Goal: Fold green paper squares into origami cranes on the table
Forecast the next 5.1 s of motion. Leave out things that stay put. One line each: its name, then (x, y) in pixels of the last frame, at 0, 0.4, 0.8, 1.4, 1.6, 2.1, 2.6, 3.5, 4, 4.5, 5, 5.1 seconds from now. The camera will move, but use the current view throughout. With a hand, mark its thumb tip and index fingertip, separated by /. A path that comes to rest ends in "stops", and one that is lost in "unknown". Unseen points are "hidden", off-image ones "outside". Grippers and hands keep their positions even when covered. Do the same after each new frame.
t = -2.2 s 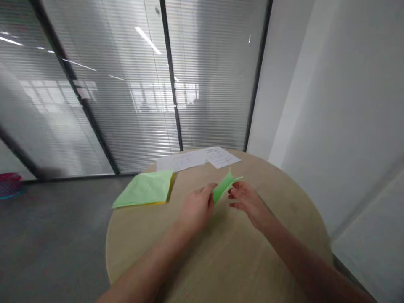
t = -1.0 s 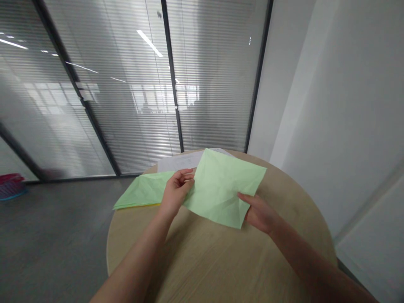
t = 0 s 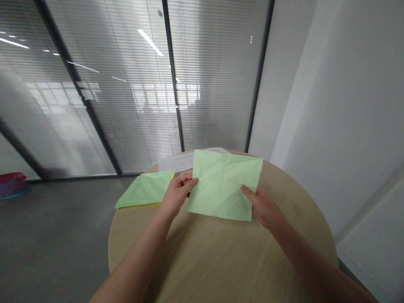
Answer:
light green paper square: (223, 185) (222, 199) (220, 220) (219, 231) (223, 221) (227, 207) (216, 227) (208, 224) (209, 226) (207, 226) stops
left hand: (199, 180)/(197, 182) (192, 182)/(193, 183) (208, 207)/(211, 208) (215, 214)/(208, 224) (207, 208)/(200, 217) (195, 187)/(195, 192) (216, 210)/(212, 220) (211, 199)/(214, 200) (213, 205)/(218, 206) (214, 208)/(211, 213) (211, 208)/(206, 213) (212, 209)/(207, 214)
right hand: (241, 187)/(235, 185) (245, 190)/(245, 190) (242, 204)/(240, 210) (230, 211)/(231, 214) (235, 201)/(235, 204) (242, 186)/(240, 192) (228, 201)/(227, 201) (239, 214)/(225, 211) (229, 211)/(226, 215) (229, 217)/(232, 221) (238, 214)/(233, 212) (235, 211)/(231, 211)

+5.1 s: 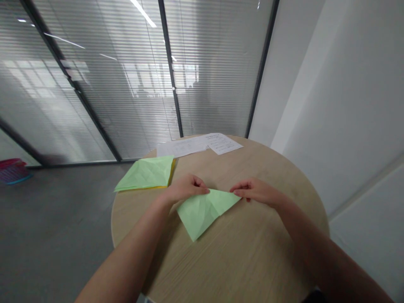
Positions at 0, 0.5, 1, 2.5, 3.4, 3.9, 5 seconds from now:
light green paper square: (205, 210) (204, 209) (201, 208) (211, 208) (215, 208) (214, 209) (202, 198)
left hand: (210, 192)/(205, 197) (210, 190)/(206, 197) (207, 190)/(205, 196) (215, 199)/(212, 193) (214, 200)/(208, 195) (213, 199)/(211, 191) (205, 182)/(200, 188)
right hand: (233, 194)/(229, 194) (230, 196)/(231, 200) (242, 195)/(242, 199) (239, 202)/(235, 207) (250, 197)/(251, 203) (237, 205)/(235, 205) (244, 189)/(246, 191)

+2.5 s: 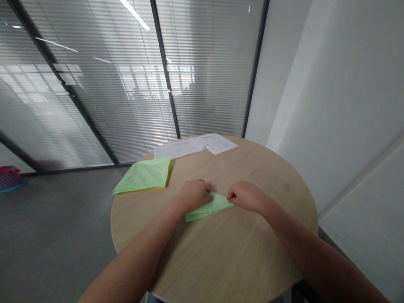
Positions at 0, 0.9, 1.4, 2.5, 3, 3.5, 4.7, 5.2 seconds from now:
light green paper square: (208, 206) (212, 206) (211, 207) (198, 197) (199, 201) (206, 186) (217, 179) (217, 188)
left hand: (211, 198)/(209, 193) (211, 198)/(205, 194) (209, 198)/(207, 190) (202, 182)/(197, 187) (204, 184)/(199, 190) (198, 175)/(201, 176) (207, 175)/(208, 178) (214, 184)/(214, 189)
right hand: (234, 200)/(231, 205) (245, 195)/(246, 200) (232, 203)/(231, 203) (239, 187)/(241, 189) (230, 192)/(228, 194) (232, 178)/(230, 182) (226, 178)/(225, 175) (224, 179)/(224, 177)

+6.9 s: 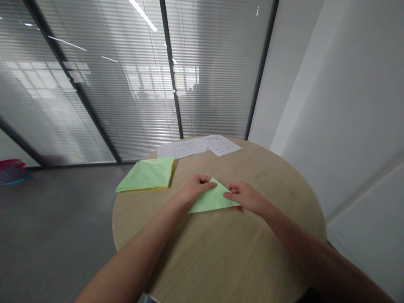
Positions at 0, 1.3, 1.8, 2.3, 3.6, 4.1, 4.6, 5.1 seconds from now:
light green paper square: (213, 199) (220, 202) (205, 187) (214, 195) (213, 197) (213, 201) (220, 196) (228, 187)
left hand: (217, 186)/(215, 190) (221, 185)/(220, 188) (206, 170)/(202, 173) (216, 179)/(215, 182) (212, 177)/(212, 183) (214, 182)/(213, 187) (216, 184)/(214, 192) (211, 188)/(205, 196)
right hand: (223, 196)/(224, 198) (227, 191)/(226, 193) (235, 192)/(233, 194) (228, 188)/(223, 190) (226, 187)/(225, 192) (220, 195)/(225, 201) (222, 189)/(221, 195) (232, 180)/(229, 184)

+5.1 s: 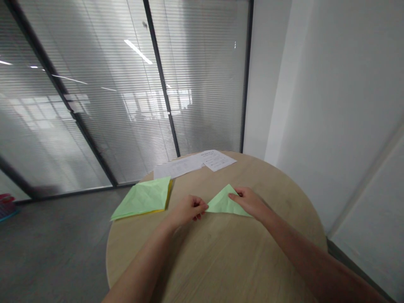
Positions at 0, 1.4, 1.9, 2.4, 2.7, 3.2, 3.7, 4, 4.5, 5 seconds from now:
light green paper square: (226, 203) (230, 196) (225, 203) (224, 193) (225, 192) (225, 197) (223, 193) (221, 195) (216, 202) (221, 204)
left hand: (209, 206)/(203, 215) (198, 202)/(192, 211) (210, 206)/(215, 198) (208, 201)/(211, 194) (209, 198)/(211, 190) (215, 205)/(212, 184) (213, 204)/(218, 189) (210, 202)/(215, 187) (204, 203)/(214, 189) (208, 206)/(213, 192)
right hand: (229, 196)/(227, 200) (234, 190)/(229, 191) (227, 196)/(223, 196) (235, 183)/(226, 188) (230, 193)/(225, 180) (219, 208)/(223, 182) (217, 201)/(218, 185) (216, 202)/(213, 190) (222, 200)/(218, 184) (228, 199)/(220, 191)

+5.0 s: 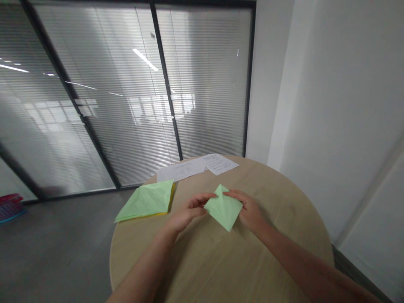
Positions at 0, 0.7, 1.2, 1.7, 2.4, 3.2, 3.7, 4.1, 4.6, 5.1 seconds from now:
light green paper square: (223, 208) (217, 223) (218, 217) (219, 212) (225, 206) (226, 226) (228, 219) (230, 222) (221, 214) (213, 215)
left hand: (211, 210)/(216, 196) (212, 200)/(211, 200) (211, 196)/(213, 200) (211, 198)/(211, 207) (211, 199)/(208, 210) (220, 210)/(217, 214) (213, 206)/(210, 209) (214, 205)/(214, 211) (213, 205)/(212, 211) (210, 197)/(209, 205)
right hand: (231, 203)/(223, 195) (231, 215)/(213, 211) (235, 214)/(216, 206) (232, 197)/(224, 189) (231, 195)/(229, 203) (222, 207)/(222, 209) (228, 200)/(227, 203) (227, 202)/(227, 206) (225, 202)/(226, 208) (226, 206)/(228, 212)

